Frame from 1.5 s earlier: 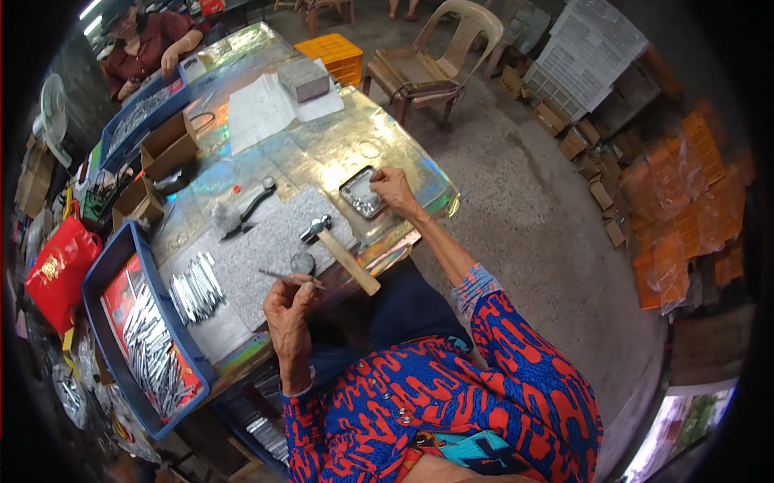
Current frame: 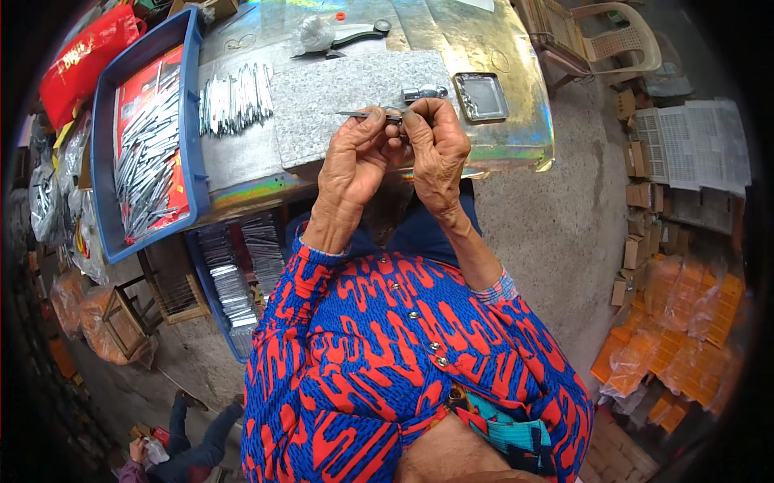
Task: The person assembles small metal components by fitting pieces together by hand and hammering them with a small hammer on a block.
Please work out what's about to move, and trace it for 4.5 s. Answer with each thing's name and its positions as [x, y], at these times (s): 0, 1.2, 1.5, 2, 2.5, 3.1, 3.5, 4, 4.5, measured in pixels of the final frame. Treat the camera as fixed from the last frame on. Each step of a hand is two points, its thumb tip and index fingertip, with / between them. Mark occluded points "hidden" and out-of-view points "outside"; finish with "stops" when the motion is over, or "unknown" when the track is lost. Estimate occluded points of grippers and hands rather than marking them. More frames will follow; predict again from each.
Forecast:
small hammer with wooden handle: [427, 95] [427, 95] [427, 95] [427, 95] [427, 95] [427, 95] [447, 121] [456, 125] [444, 130]
slim silver metal component: [369, 116] [362, 89] [363, 86] [388, 91] [393, 107] [402, 121] [402, 121] [402, 122] [376, 96]
left hand: [373, 115]/[378, 113] [374, 100]/[375, 98] [376, 98]/[377, 96] [387, 102]/[386, 99] [394, 104]/[391, 102] [392, 108]/[390, 106] [390, 108]/[393, 106] [394, 109]/[391, 106] [377, 93]/[378, 90]
right hand: [406, 116]/[407, 118] [436, 131]/[429, 119] [439, 131]/[434, 119] [432, 122]/[427, 110] [406, 86]/[396, 103] [430, 147]/[453, 130] [457, 150]/[454, 151] [461, 158]/[467, 146] [455, 143]/[441, 158]

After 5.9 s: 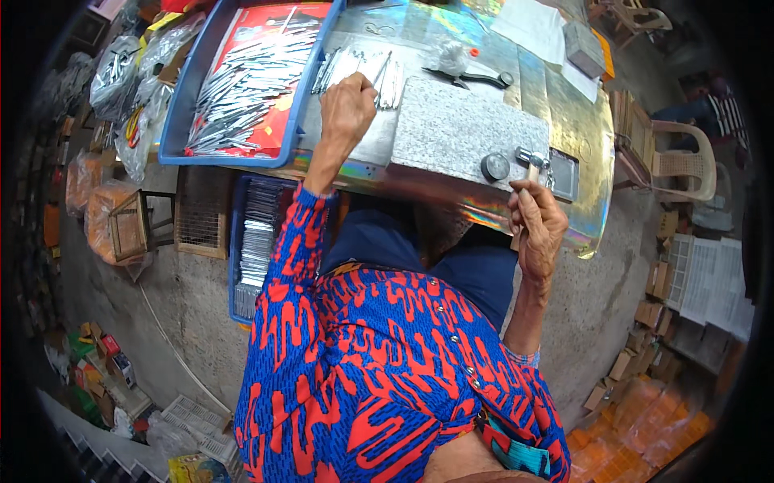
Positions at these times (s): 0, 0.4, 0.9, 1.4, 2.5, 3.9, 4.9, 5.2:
slim silver metal component: hidden hidden hidden hidden [380, 119] [487, 149] [480, 150] [477, 147]
left hand: [377, 91]/[374, 91] [342, 71]/[336, 63] [267, 93]/[268, 91] [269, 106]/[268, 108] [336, 112]/[346, 114] [492, 154]/[493, 152] [493, 165]/[491, 159] [494, 163]/[491, 160]
right hand: [527, 193]/[517, 184] [528, 198]/[520, 192] [528, 193]/[521, 188] [528, 195]/[522, 189] [563, 181]/[561, 177] [521, 182]/[515, 172] [509, 187]/[514, 176] [505, 183]/[510, 173]

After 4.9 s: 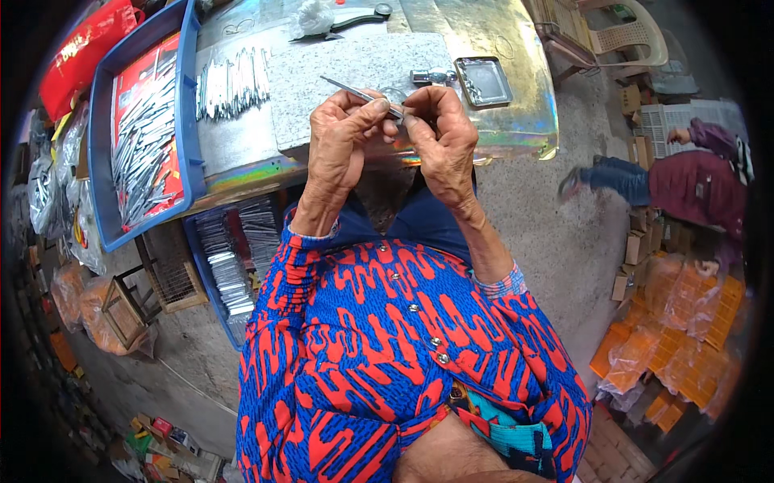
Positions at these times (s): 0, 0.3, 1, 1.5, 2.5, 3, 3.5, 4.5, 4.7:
small hammer with wooden handle: [435, 81] [435, 81] [435, 81] [435, 81] [435, 81] [448, 120] [547, 108] [452, 117] [452, 117]
slim silver metal component: [362, 95] [358, 94] [365, 64] [371, 63] [405, 98] [404, 109] [402, 107] [387, 74] [412, 80]
left hand: [382, 104]/[380, 98] [383, 102]/[380, 99] [377, 78]/[378, 74] [383, 78]/[384, 77] [393, 92]/[394, 89] [393, 90]/[393, 88] [395, 94]/[391, 92] [383, 83]/[383, 83] [395, 98]/[396, 102]
right hand: [412, 118]/[412, 105] [407, 116]/[410, 103] [456, 126]/[454, 110] [456, 122]/[453, 106] [406, 115]/[413, 98] [444, 140]/[461, 125] [527, 153]/[522, 139] [457, 118]/[463, 111] [427, 98]/[426, 74]

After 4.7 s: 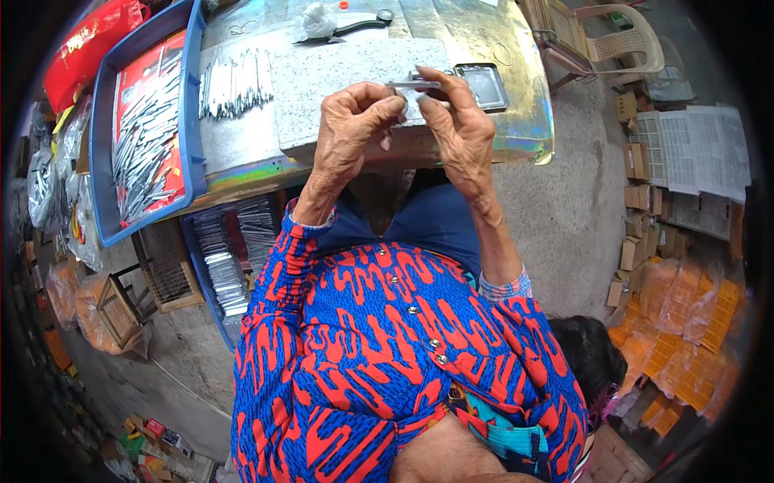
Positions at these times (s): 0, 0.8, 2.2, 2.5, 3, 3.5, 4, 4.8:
slim silver metal component: [414, 85] [343, 71] hidden hidden hidden hidden hidden hidden
left hand: [396, 102]/[397, 106] [332, 111]/[337, 113] [157, 144]/[157, 136] [156, 160]/[157, 155] [161, 148]/[164, 139] [170, 135]/[167, 134] [178, 141]/[172, 142] [318, 81]/[328, 84]
right hand: [428, 102]/[427, 79] [437, 75]/[411, 81] [486, 97]/[484, 96] [487, 95]/[489, 92] [497, 83]/[496, 85] [502, 85]/[498, 82] [503, 93]/[500, 89] [422, 98]/[416, 98]

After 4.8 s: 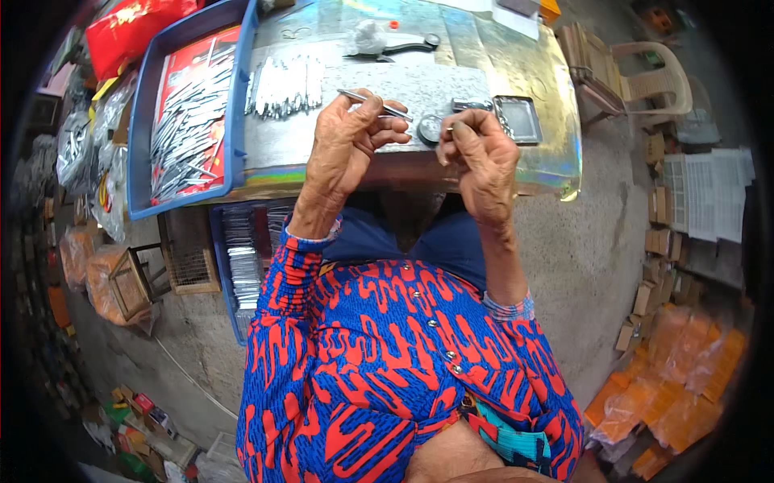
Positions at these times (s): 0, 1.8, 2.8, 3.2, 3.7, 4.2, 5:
small hammer with wooden handle: [474, 106] [474, 106] [474, 106] [474, 106] [474, 106] [474, 106] [491, 142]
slim silver metal component: [375, 105] [389, 130] [406, 97] [418, 93] [441, 114] [444, 124] [442, 139]
left hand: [366, 97]/[375, 102] [411, 131]/[407, 124] [421, 107]/[423, 110] [428, 109]/[430, 109] [434, 124]/[437, 119] stops
right hand: [461, 125]/[455, 124] [440, 134]/[439, 138] [456, 157]/[453, 141] [460, 156]/[456, 142] [474, 113]/[464, 107] [450, 140]/[451, 134] [498, 162]/[491, 174]

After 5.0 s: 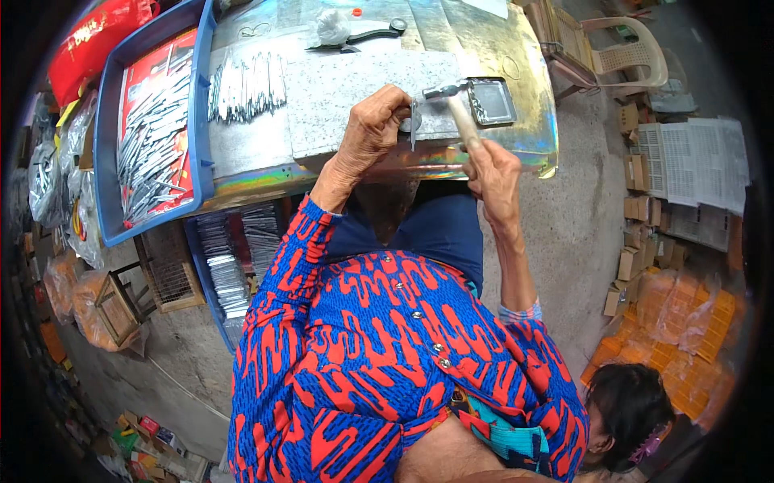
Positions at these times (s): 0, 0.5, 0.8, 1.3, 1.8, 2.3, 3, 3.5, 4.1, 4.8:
small hammer with wooden handle: [464, 124] [482, 123] [464, 122] [438, 99] stops
slim silver metal component: [414, 126] [415, 123] [413, 121] [405, 94] [408, 104] [409, 117] [209, 82] hidden hidden hidden
left hand: [406, 108]/[407, 107] [404, 109]/[406, 105] [405, 108]/[409, 104] [398, 109]/[399, 115] [398, 118]/[406, 120] [408, 135]/[418, 140] [239, 85]/[232, 86] [231, 89]/[229, 87] [181, 156]/[178, 158] [145, 148]/[147, 150]
right hand: [473, 145]/[466, 157] [486, 156]/[493, 148] [471, 137]/[461, 150] [439, 123]/[438, 100] [429, 93]/[408, 96] [427, 84]/[411, 97] [444, 104]/[433, 97] [455, 111]/[447, 100] [499, 112]/[495, 103] [494, 113]/[491, 109]

